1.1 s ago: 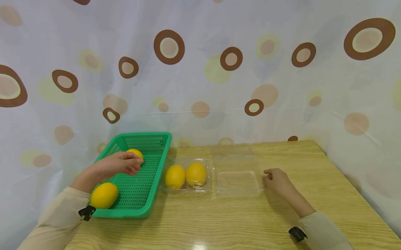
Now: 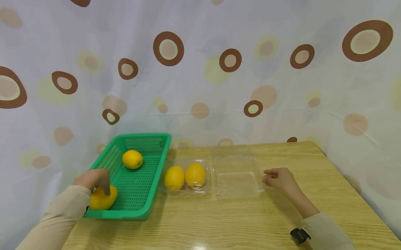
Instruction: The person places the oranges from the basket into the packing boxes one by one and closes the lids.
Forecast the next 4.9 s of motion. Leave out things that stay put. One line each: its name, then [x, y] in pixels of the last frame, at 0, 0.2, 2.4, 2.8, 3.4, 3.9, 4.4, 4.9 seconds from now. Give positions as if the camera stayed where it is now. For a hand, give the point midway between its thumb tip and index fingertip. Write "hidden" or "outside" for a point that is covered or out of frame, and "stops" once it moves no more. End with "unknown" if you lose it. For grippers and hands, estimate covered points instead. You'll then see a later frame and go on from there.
yellow-orange citrus fruit: [103, 198] [103, 198] hidden hidden [129, 191] [131, 180] [146, 170] [170, 160]

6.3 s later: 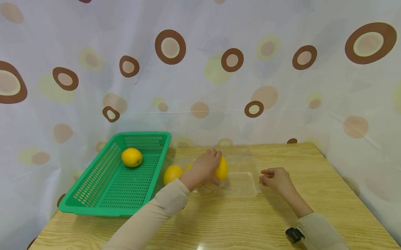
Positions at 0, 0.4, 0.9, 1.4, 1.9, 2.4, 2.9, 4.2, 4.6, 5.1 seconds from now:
yellow-orange citrus fruit: [218, 168] [223, 171] [225, 175] [225, 178] stops
left hand: [224, 166] [229, 170] [231, 172] [231, 175] [230, 176] [228, 177] [226, 177] [186, 144] [167, 144] [150, 151]

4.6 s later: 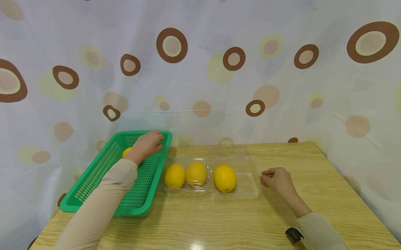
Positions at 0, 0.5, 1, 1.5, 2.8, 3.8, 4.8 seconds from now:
yellow-orange citrus fruit: [130, 154] [130, 154] [134, 156] [135, 158] [139, 162] [147, 140] [204, 140]
left hand: [169, 143] [151, 150] [145, 151] [145, 151] [151, 155] [159, 138] [213, 141]

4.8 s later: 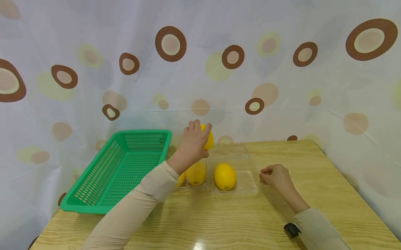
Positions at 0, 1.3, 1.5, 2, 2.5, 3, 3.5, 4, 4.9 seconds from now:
yellow-orange citrus fruit: [204, 138] [246, 169] [247, 170] [248, 176] stops
left hand: [213, 139] [250, 166] [252, 170] [254, 174] [254, 172] [239, 159] [222, 154] [219, 156] [214, 137]
right hand: [263, 172] [263, 172] [263, 172] [263, 173] [263, 173] [264, 171] [258, 155] [256, 152] [261, 143]

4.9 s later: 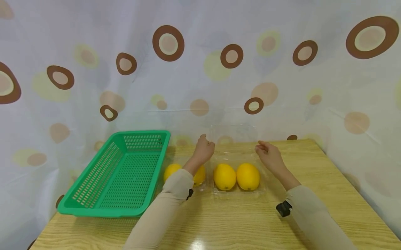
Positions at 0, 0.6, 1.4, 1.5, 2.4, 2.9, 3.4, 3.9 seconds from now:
left hand: [213, 137] [217, 135] [219, 153] [220, 156] [220, 170] [217, 185] [224, 191] [226, 189]
right hand: [260, 143] [268, 139] [268, 153] [268, 155] [261, 170] [263, 173] [264, 175] [266, 178]

